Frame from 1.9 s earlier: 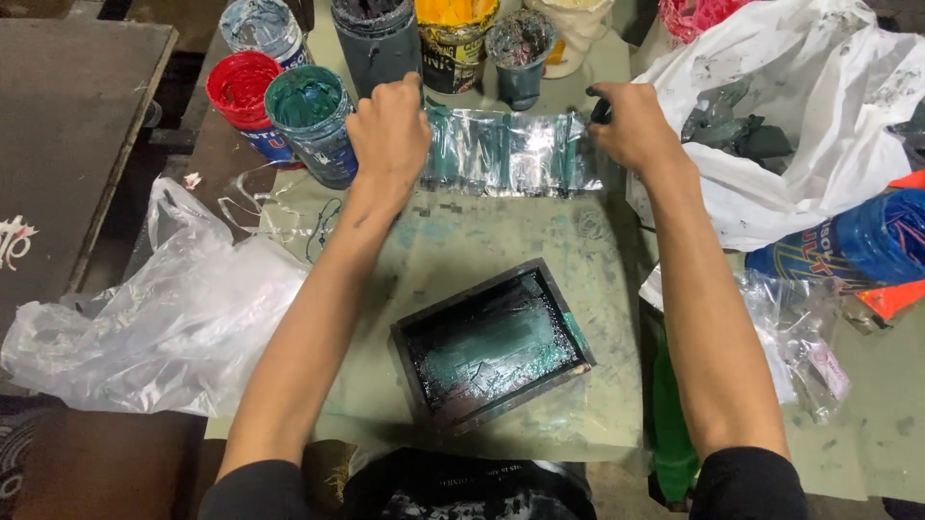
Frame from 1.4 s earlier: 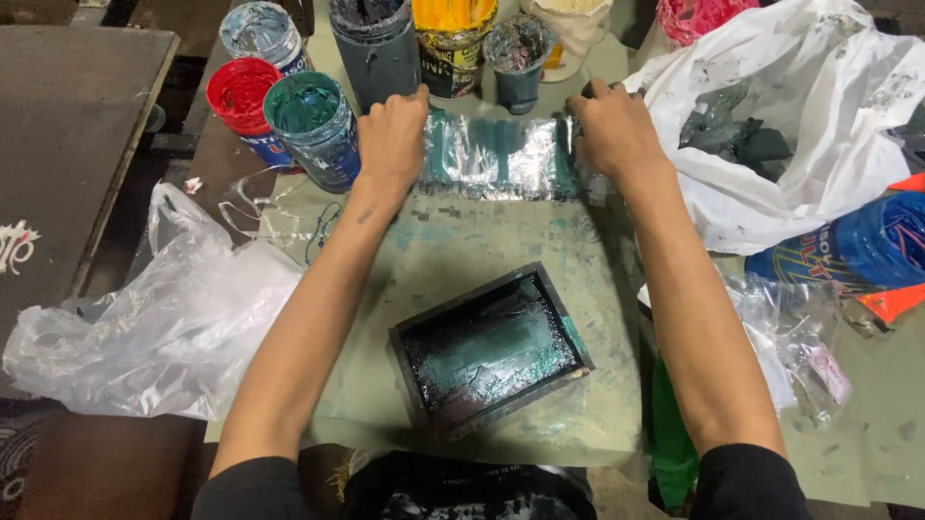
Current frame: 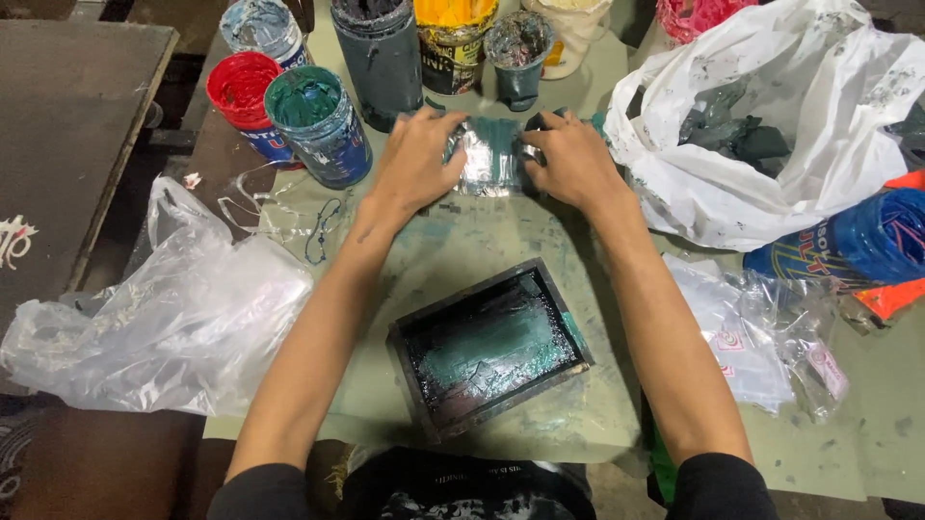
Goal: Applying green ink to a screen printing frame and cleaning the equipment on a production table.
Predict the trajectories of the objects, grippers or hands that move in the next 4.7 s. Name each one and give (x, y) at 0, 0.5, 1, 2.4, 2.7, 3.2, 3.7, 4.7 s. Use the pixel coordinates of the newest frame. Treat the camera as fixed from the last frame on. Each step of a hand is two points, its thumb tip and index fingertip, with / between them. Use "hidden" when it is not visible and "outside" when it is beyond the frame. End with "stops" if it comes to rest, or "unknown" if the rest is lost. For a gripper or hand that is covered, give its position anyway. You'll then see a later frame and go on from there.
left hand: (461, 147)/(466, 122) (452, 175)/(477, 132) (456, 160)/(469, 126) (445, 134)/(433, 117) (433, 131)/(427, 118) (509, 280)/(531, 219) (592, 249)/(606, 208) (669, 284)/(695, 261)
right hand: (528, 165)/(524, 142) (527, 175)/(510, 129) (530, 170)/(519, 138) (531, 163)/(521, 129) (529, 158)/(522, 132) (570, 133)/(564, 116) (671, 167)/(658, 165) (818, 245)/(789, 218)

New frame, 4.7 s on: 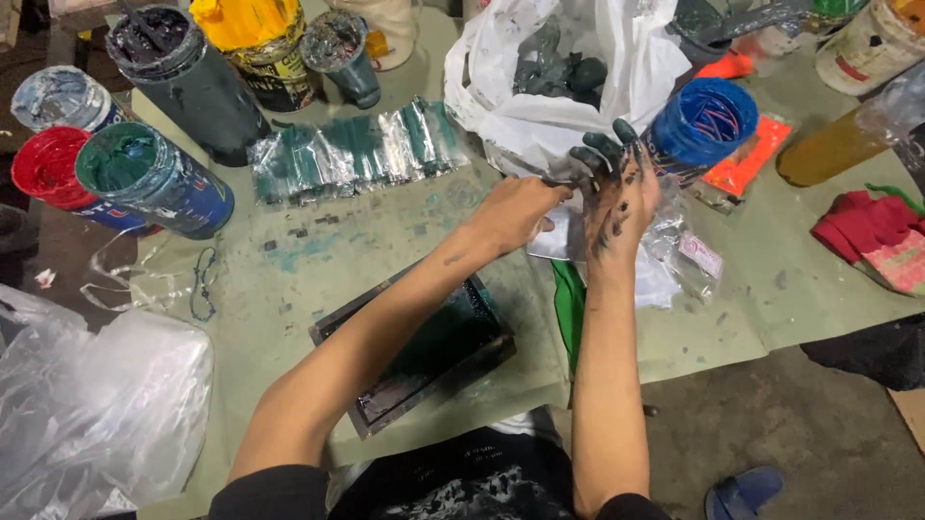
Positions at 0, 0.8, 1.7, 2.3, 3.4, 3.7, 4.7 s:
clear plastic sheet: (593, 231) (575, 219) (588, 206) (580, 211) (561, 164) (530, 133) (557, 180)
left hand: (547, 225)/(562, 197) (549, 217)/(552, 191) (575, 179)/(587, 137) (576, 177)/(575, 136) (521, 110)/(522, 83) (466, 28)/(479, 33) (575, 95)/(559, 79)
right hand: (645, 150)/(621, 134) (642, 157)/(639, 137) (698, 153)/(690, 125) (676, 156)/(674, 132) (675, 165)/(692, 137) (618, 166)/(646, 136) (662, 175)/(654, 154)

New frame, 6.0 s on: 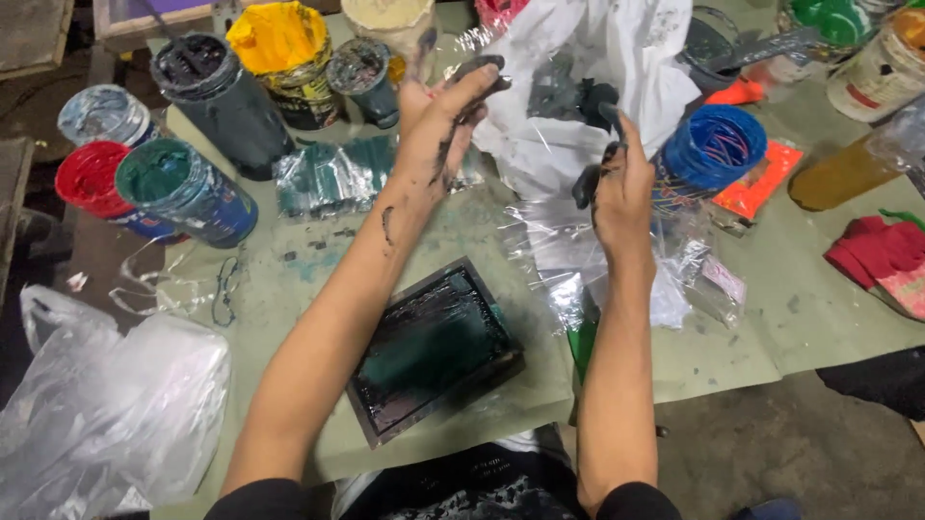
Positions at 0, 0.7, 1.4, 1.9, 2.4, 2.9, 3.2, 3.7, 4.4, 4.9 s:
black screen printing frame: (431, 351) (431, 351) (431, 351) (431, 351) (430, 347) (458, 181) (441, 154) (400, 146) (395, 159) (396, 169)
clear plastic sheet: (542, 217) (347, 219) (331, 246) (335, 247) (330, 252) (276, 262) (289, 300) (334, 300) (300, 306) (277, 311)
left hand: (491, 72)/(432, 37) (273, 199)/(230, 164) (276, 259)/(254, 233) (277, 262)/(240, 238) (307, 212)/(314, 199) (449, 285)/(441, 238) (459, 326)/(455, 275) (536, 294)/(517, 256) (509, 314)/(478, 255) (523, 325)/(497, 256)
right hand: (615, 172)/(609, 108) (469, 173)/(446, 137) (443, 198)/(444, 159) (398, 255)/(384, 243) (413, 309)/(406, 290) (494, 148)/(489, 144) (488, 130)/(491, 131) (455, 121)/(482, 130) (447, 137)/(471, 145) (446, 151)/(468, 162)

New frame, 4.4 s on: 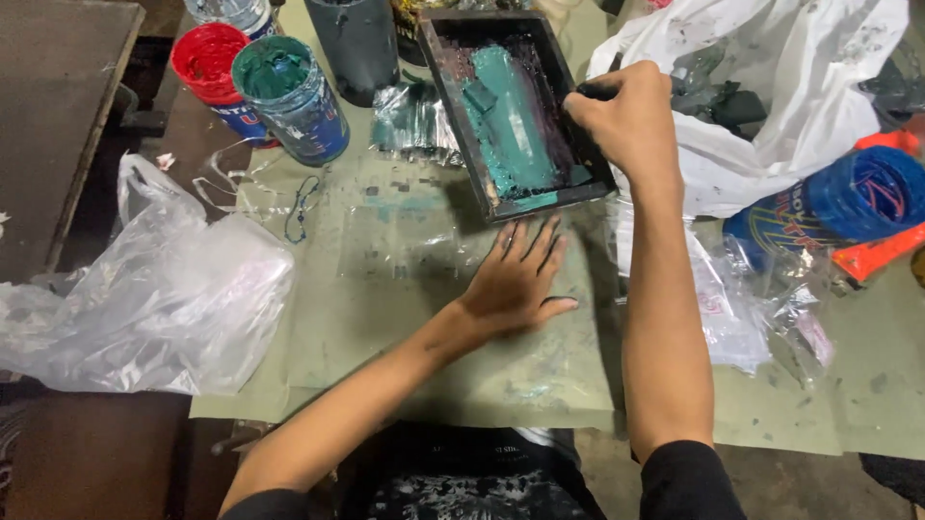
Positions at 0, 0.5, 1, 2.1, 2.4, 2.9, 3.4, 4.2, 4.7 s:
black screen printing frame: (516, 116) (510, 127) (516, 126) (487, 133) (498, 152) (501, 165) (500, 165) (558, 215) (563, 237)
small green-inked squeegee: (480, 98) (480, 98) (480, 98) (480, 98) (480, 98) (480, 149) (581, 106) (644, 125) (629, 153)
left hand: (576, 307)/(562, 239) (590, 323)/(584, 245) (587, 321)/(587, 256) (436, 146)/(423, 124) (451, 162)/(438, 130) (460, 172)/(450, 139) (444, 158)/(439, 136) (503, 203)/(488, 172) (508, 221)/(490, 211)
right hand: (580, 105)/(608, 121) (570, 121)/(593, 138) (573, 121)/(585, 142) (548, 114)/(574, 116) (511, 141)/(492, 121) (511, 169)/(505, 142) (592, 105)/(611, 100) (649, 123)/(654, 121) (613, 146)/(622, 142)

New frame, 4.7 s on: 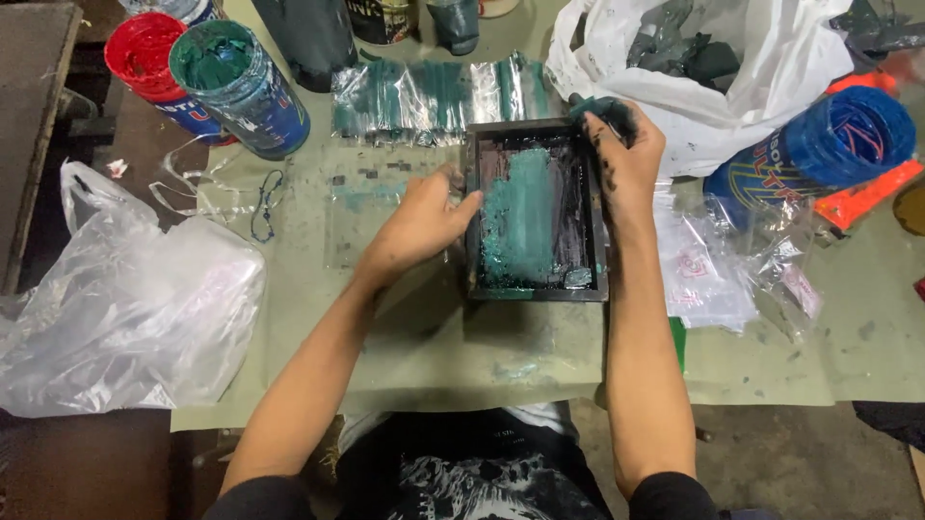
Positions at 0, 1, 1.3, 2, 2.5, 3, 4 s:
black screen printing frame: (536, 211) (567, 190) (557, 194) (532, 206) (500, 204) (499, 209) (494, 209)
clear plastic sheet: (358, 224) (424, 218) (420, 216) (342, 218) stops
small green-inked squeegee: (587, 110) (588, 101) (577, 101) (559, 110) (522, 105) (534, 110) (525, 112)
left hand: (478, 199)/(461, 191) (414, 215)/(400, 195) (416, 164)/(405, 177) (390, 127)/(404, 144) (444, 167)/(426, 140) (448, 185)/(433, 163) (440, 172)/(435, 155)
right hand: (581, 111)/(590, 106) (598, 103)/(601, 116) (589, 105)/(588, 109) (566, 112)/(567, 119) (522, 110)/(521, 98) (528, 113)/(526, 115) (516, 120)/(534, 98)

